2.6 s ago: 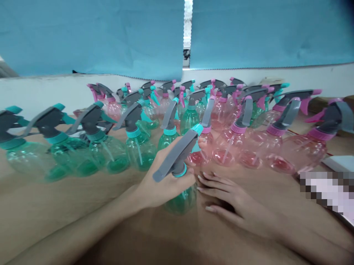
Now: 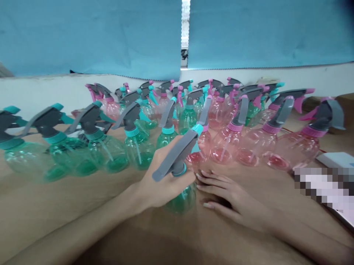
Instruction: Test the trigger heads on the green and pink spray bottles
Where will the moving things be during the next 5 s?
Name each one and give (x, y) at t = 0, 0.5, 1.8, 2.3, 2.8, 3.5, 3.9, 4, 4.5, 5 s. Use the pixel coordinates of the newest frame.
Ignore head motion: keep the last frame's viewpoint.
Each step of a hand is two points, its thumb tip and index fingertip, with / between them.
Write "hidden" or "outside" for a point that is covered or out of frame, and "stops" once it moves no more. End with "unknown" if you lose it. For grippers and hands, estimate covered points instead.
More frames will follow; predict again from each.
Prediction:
green spray bottle: (179, 179) (178, 180) outside outside outside outside stops
green spray bottle: (25, 153) (25, 153) (25, 153) (25, 153) (26, 174) (8, 187) outside outside (150, 216) (178, 194)
left hand: (191, 168)/(195, 154) (191, 167)/(193, 159) outside outside outside outside outside outside (172, 185)/(176, 174) (191, 171)/(195, 170)
right hand: (209, 208)/(196, 188) (208, 207)/(196, 189) outside/(9, 230) outside/(20, 158) (3, 176)/(26, 146) outside/(15, 166) outside/(28, 231) outside/(44, 243) (175, 228)/(171, 191) (198, 216)/(189, 184)

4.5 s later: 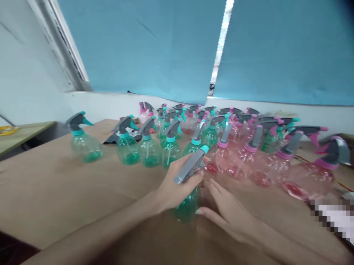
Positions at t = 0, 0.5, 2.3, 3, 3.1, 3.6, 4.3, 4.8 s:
green spray bottle: (186, 190) (207, 180) (207, 177) (207, 178) (206, 178) (206, 177) (206, 174) (207, 174)
left hand: (204, 172)/(206, 167) (216, 167)/(218, 168) (217, 168)/(215, 166) (217, 168)/(215, 167) (215, 167)/(215, 167) (217, 168)/(220, 169) (215, 165)/(211, 165) (216, 166)/(212, 164)
right hand: (198, 208)/(195, 184) (214, 212)/(207, 187) (215, 208)/(207, 185) stops

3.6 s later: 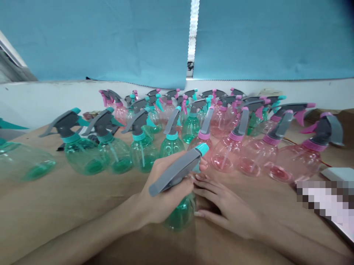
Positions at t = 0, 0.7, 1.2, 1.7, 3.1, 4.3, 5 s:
green spray bottle: (178, 195) (178, 189) (179, 190) (178, 189) (176, 190) stops
left hand: (193, 178)/(198, 178) (191, 172)/(186, 174) (193, 173)/(185, 173) (192, 175)/(191, 171) (188, 176)/(193, 174) (188, 171)/(186, 174) (188, 171)/(183, 173)

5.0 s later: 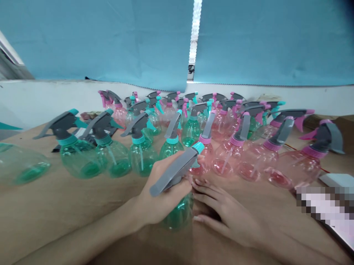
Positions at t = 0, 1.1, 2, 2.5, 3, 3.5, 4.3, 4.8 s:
green spray bottle: (176, 195) (176, 195) (175, 186) stops
left hand: (190, 177)/(185, 180) (187, 177)/(190, 180) (183, 172)/(195, 151) (183, 171)/(195, 153) (184, 171)/(197, 153) (180, 172)/(186, 164) (184, 172)/(193, 156) (187, 172)/(195, 154)

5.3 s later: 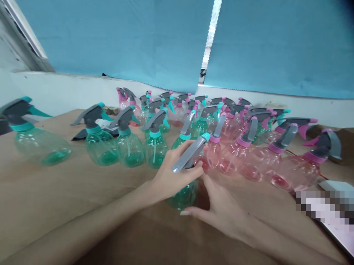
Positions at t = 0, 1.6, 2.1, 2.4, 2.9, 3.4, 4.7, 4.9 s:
green spray bottle: (184, 179) (60, 156) (67, 150) (71, 147) (69, 139) stops
green spray bottle: (99, 141) (99, 141) (99, 149) (95, 153) (88, 160) (119, 207) (201, 188) (199, 186)
left hand: (199, 167)/(205, 153) (67, 147)/(61, 135) unknown
right hand: (184, 210)/(189, 173) (73, 161)/(101, 133) (82, 151)/(97, 142) unknown

